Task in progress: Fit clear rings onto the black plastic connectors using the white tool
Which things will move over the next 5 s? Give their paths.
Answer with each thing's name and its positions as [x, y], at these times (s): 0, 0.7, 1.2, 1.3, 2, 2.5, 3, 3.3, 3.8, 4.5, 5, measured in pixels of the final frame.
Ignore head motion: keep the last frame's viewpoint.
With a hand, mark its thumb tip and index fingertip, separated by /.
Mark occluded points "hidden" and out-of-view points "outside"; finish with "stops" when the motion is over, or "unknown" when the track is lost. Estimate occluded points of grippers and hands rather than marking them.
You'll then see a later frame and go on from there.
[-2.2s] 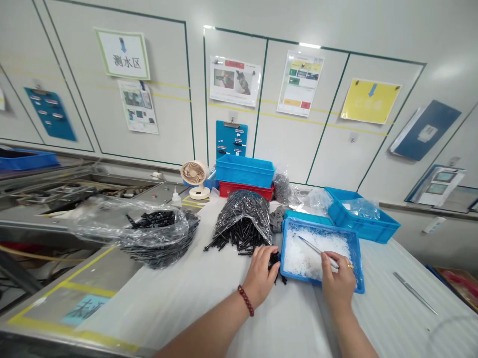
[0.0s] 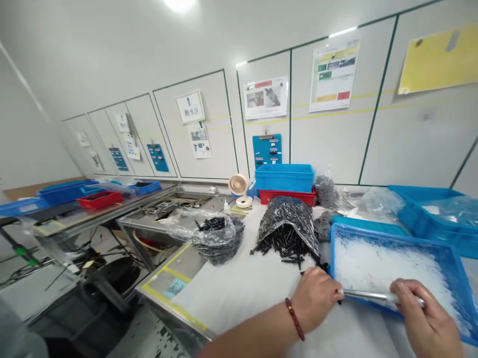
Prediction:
white tool with tapered metal tip: [381, 296] [364, 305] [418, 297] [418, 294] [399, 286] [405, 281] [382, 301] [363, 309] [457, 288] [462, 295] [457, 288]
left hand: [351, 296]/[342, 294] [360, 309]/[357, 299] [327, 273]/[330, 261] [327, 273]/[330, 261] [334, 280]/[339, 271] [334, 280]/[338, 267] [347, 291]/[342, 296] [358, 309]/[355, 308] [331, 278]/[333, 261] [333, 281]/[338, 265] [334, 281]/[338, 267]
right hand: [403, 288]/[398, 298] [368, 297]/[368, 309] [466, 295]/[465, 314] [464, 295]/[460, 312] [431, 283]/[429, 298] [438, 282]/[433, 296] [404, 292]/[404, 308] [367, 302]/[373, 317] outside outside outside

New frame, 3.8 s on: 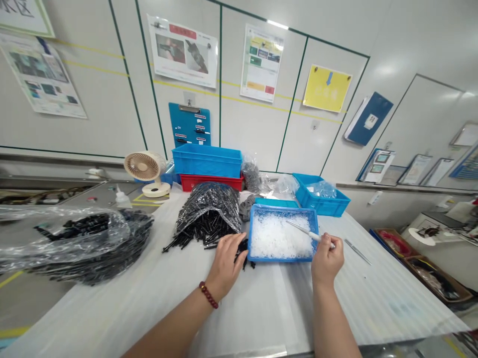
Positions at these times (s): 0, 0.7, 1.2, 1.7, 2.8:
white tool with tapered metal tip: [308, 233] [310, 236] [309, 233] [300, 233] [292, 234]
right hand: [328, 236]/[324, 242] [318, 234]/[315, 239] [324, 233]/[318, 241] [311, 232]/[308, 237] [306, 234]/[303, 238]

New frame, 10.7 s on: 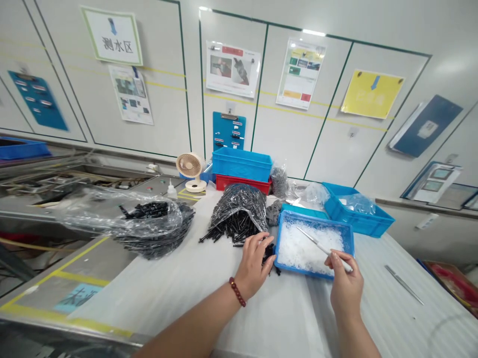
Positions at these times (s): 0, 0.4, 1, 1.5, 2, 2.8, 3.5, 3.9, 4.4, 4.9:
white tool with tapered metal tip: [323, 250] [325, 257] [322, 257] [322, 257] [316, 254] [321, 254] [316, 249] [318, 250] [304, 261] [304, 265]
left hand: [271, 254]/[274, 240] [271, 255]/[275, 241] [272, 256]/[276, 242] [272, 256]/[277, 244] [272, 256]/[278, 243] [272, 256]/[277, 244] [273, 256]/[278, 245] [272, 254]/[277, 243] [278, 256]/[278, 253] [284, 266]/[280, 269]
right hand: [332, 253]/[330, 257] [337, 256]/[337, 264] [332, 256]/[331, 262] [332, 256]/[331, 262] [323, 253]/[322, 257] [330, 254]/[329, 260] [322, 254]/[321, 252] [327, 253]/[326, 255] [321, 255]/[320, 264] [321, 255]/[322, 266]

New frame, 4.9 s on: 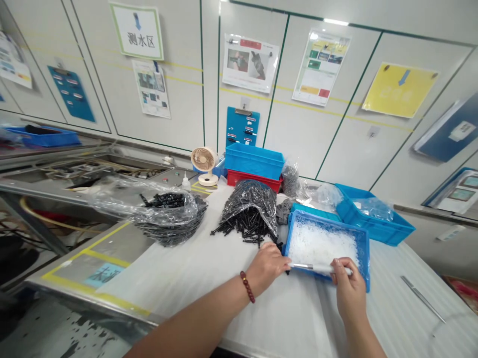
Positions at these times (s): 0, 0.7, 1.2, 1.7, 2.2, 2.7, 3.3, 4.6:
white tool with tapered metal tip: [315, 267] [320, 278] [311, 278] [312, 265] [317, 268] [311, 276] [324, 265] [327, 253]
left hand: [295, 266]/[289, 268] [301, 280]/[297, 278] [300, 279]/[299, 272] [256, 227]/[251, 214] [296, 268]/[297, 254] [299, 274]/[296, 273] [293, 266]/[294, 248] [285, 255]/[289, 239]
right hand: [335, 259]/[334, 270] [332, 266]/[332, 277] [321, 275]/[322, 284] [330, 266]/[327, 272] [331, 265]/[327, 273] [324, 269]/[324, 282] [343, 263]/[335, 269] [336, 257]/[331, 255]

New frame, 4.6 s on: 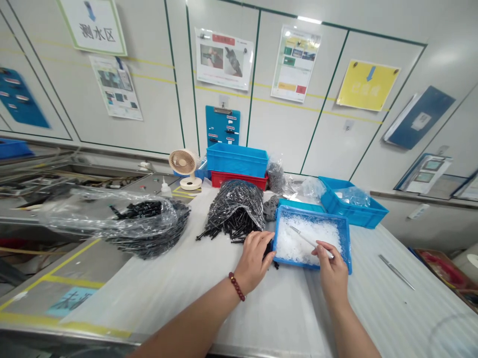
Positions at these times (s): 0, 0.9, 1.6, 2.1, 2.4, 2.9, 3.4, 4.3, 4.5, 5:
white tool with tapered metal tip: [311, 243] [318, 241] [319, 239] [321, 231] [319, 228] [316, 226] [319, 236] [295, 252] stops
left hand: [272, 251]/[275, 235] [273, 250]/[277, 237] [273, 250]/[277, 237] [273, 250]/[277, 238] [273, 251]/[278, 238] [273, 251]/[277, 238] [271, 249]/[275, 239] [268, 238]/[277, 238] stops
right hand: [319, 245]/[315, 244] [328, 245]/[324, 243] [327, 244]/[323, 242] [325, 233]/[323, 231] [322, 227]/[322, 229] [321, 223]/[321, 228] [336, 234]/[332, 241] [315, 249]/[308, 254] [312, 249]/[307, 255] [310, 253]/[305, 256]

